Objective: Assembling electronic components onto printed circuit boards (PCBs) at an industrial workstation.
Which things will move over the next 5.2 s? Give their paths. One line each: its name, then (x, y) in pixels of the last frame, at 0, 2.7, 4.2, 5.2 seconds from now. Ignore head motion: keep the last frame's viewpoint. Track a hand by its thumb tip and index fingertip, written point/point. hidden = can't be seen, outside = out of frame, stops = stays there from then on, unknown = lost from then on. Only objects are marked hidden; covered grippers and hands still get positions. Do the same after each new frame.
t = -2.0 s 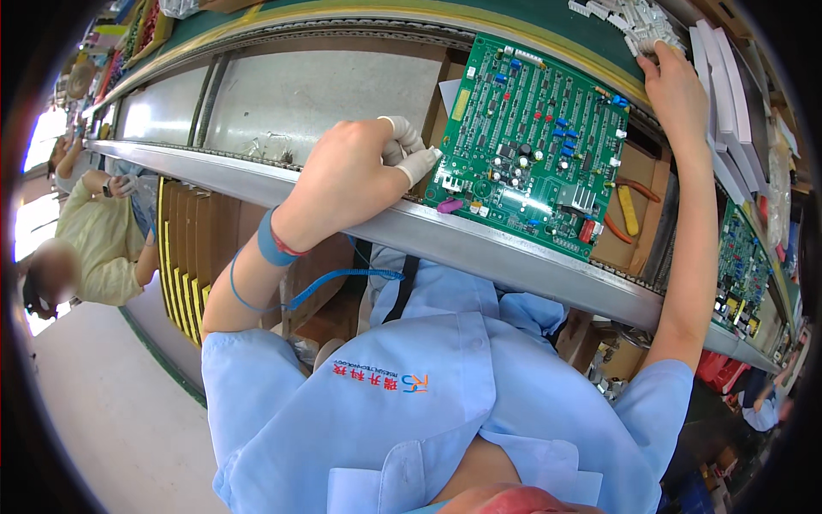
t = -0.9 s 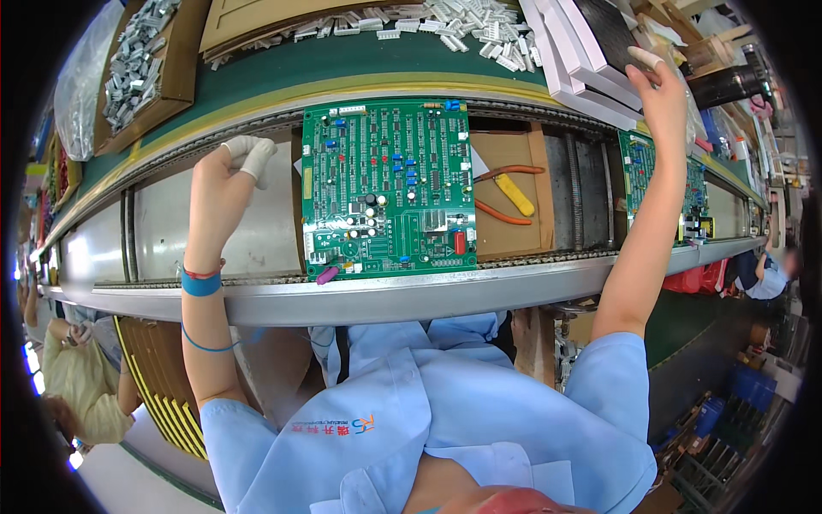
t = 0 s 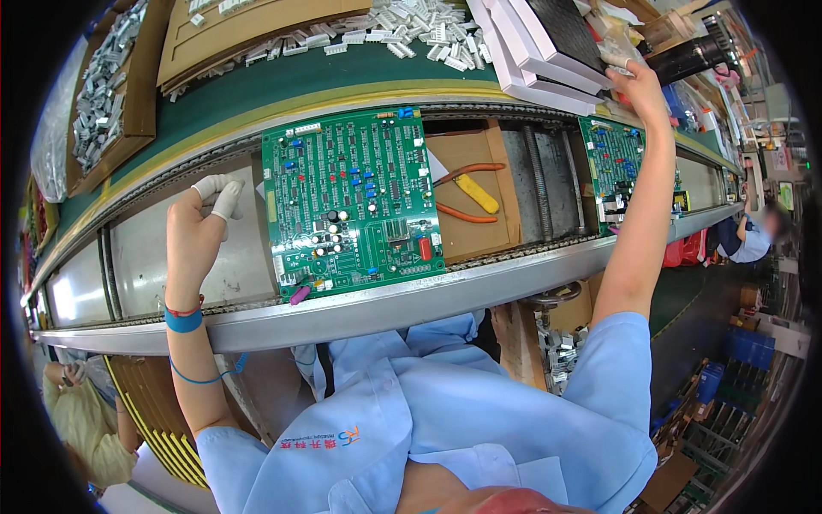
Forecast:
small silver heatsink: hidden hidden (306, 256) (313, 225)
left hand: (234, 188)/(236, 188) (101, 109)/(106, 98) (291, 267)/(303, 241) (175, 185)/(176, 161)
right hand: (607, 73)/(605, 58) (336, 251)/(323, 227) (384, 194)/(371, 164) (394, 169)/(379, 153)

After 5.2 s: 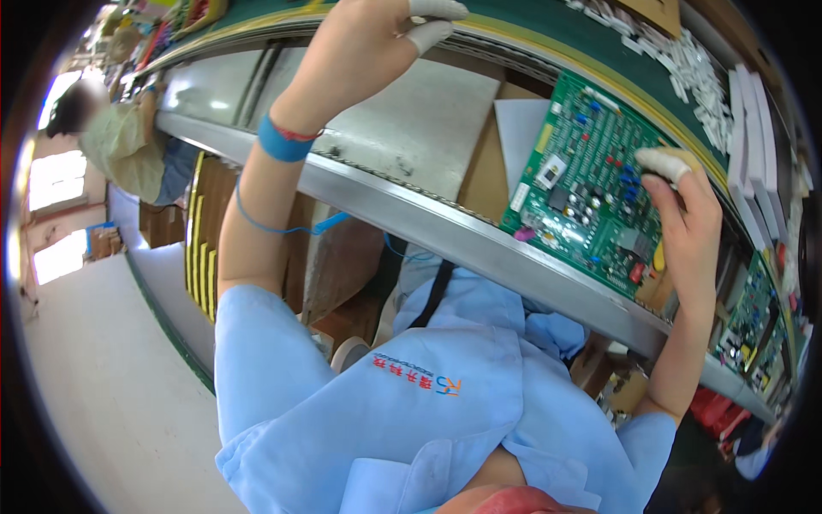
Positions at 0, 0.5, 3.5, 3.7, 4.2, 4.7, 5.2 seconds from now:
small silver heatsink: (551, 172) (548, 168) (561, 210) stops
left hand: (453, 35)/(463, 17) (521, 168)/(555, 146) (552, 101)/(587, 88) (522, 59)/(545, 44) (527, 87)/(549, 74) (510, 114)/(552, 99) (537, 23)/(559, 13)
right hand: (651, 184)/(648, 162) (649, 171)/(644, 155) (797, 224)/(802, 223) (790, 207)/(798, 198) unknown

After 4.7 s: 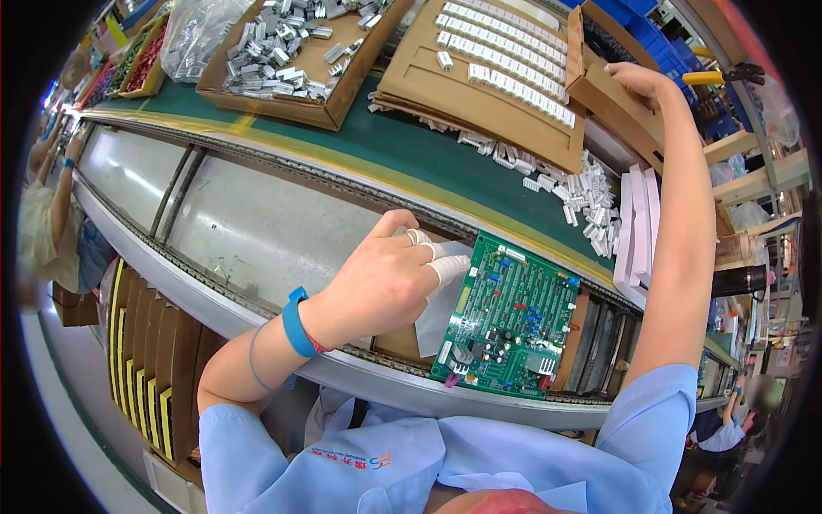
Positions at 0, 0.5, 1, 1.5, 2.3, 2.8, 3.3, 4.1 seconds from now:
black cylindrical capacitor: hidden hidden hidden hidden (687, 186) (595, 317) (531, 373) (488, 368)
black cylindrical capacitor: hidden hidden hidden hidden hidden (608, 318) (559, 375) hidden
left hand: (424, 277)/(462, 266) (455, 189)/(477, 180) (476, 111)/(487, 93) (494, 96)/(495, 77) (491, 70)/(483, 55) (479, 67)/(474, 49) (514, 83)/(515, 74) (470, 275)/(464, 252)
right hand: (610, 87)/(605, 85) (612, 78)/(609, 78) (617, 70)/(602, 76) (617, 63)/(615, 72) (679, 156)/(669, 140) (597, 325)/(574, 290) (527, 380)/(519, 358) (491, 375)/(505, 363)

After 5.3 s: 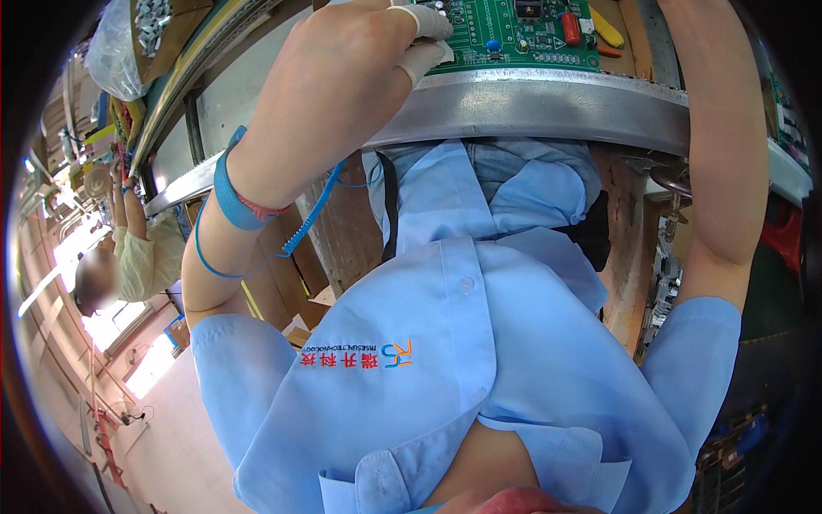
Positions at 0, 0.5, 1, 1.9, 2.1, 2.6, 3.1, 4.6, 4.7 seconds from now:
white plastic connector block: (441, 49) (467, 49) stops
left hand: (432, 52)/(444, 33) (385, 14)/outside (419, 57)/(467, 38) (423, 67)/(471, 36) (424, 76)/(471, 41) outside unknown

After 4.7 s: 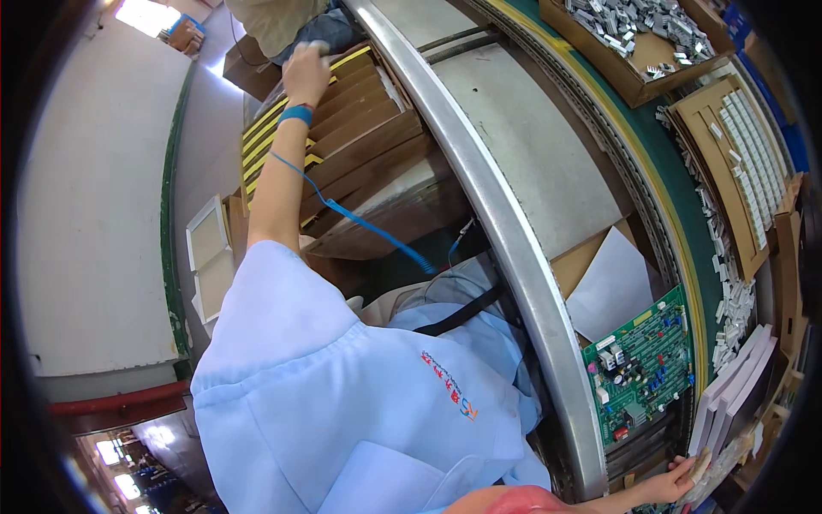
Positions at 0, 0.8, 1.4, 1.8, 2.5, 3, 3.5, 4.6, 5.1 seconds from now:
finned silver heatsink with black chip: hidden hidden hidden outside (616, 400) (609, 389) stops
yellow and black transformer: hidden hidden hidden hidden (325, 70) (318, 56) (308, 9) (644, 426) (637, 410)
left hand: (335, 54)/(335, 46) (330, 63)/(330, 59) (322, 65)/(327, 60) (319, 56)/(320, 53) (331, 70)/(338, 60) (323, 52)/(329, 46) (304, 8)/(320, 3) (622, 409)/(671, 430) (624, 411)/(670, 390)
right hand: (694, 459)/(698, 456) outside (496, 475)/(512, 473) outside (617, 424)/(639, 414) (612, 412)/(631, 400) (657, 423)/(673, 405) unknown

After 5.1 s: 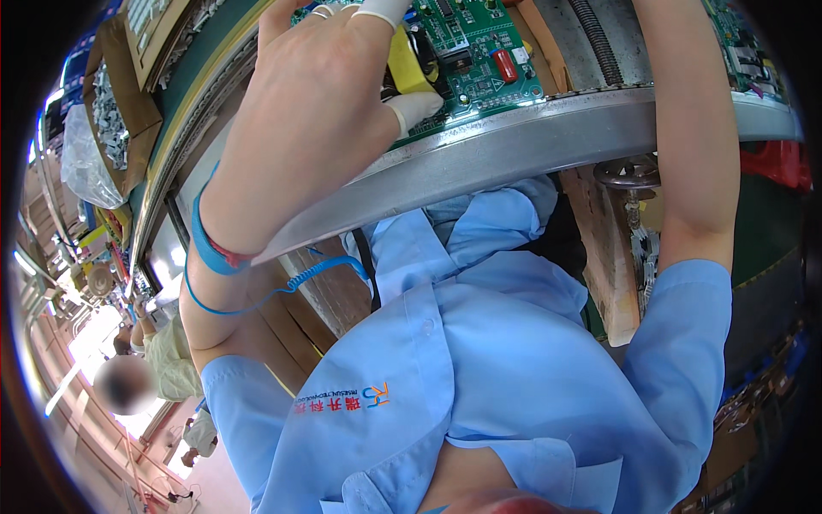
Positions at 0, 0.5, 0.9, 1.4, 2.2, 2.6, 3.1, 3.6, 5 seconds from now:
green printed circuit board: (443, 41) (443, 41) (443, 41) (454, 12) (695, 11) (721, 18) hidden hidden hidden
yellow and black transformer: (411, 60) (384, 69) (382, 70) (382, 70) (718, 39) hidden hidden hidden hidden
orange-handled cutting pliers: (479, 32) (479, 32) (479, 32) (479, 32) (479, 32) (479, 32) (479, 32) (479, 32) (450, 22)
left hand: (432, 81)/outside (420, 89)/outside (201, 104)/(179, 85) (222, 122)/(194, 97) (242, 134)/(220, 95) (246, 131)/(228, 93) (238, 131)/(221, 97) (262, 114)/(259, 80) (344, 100)/(339, 85)

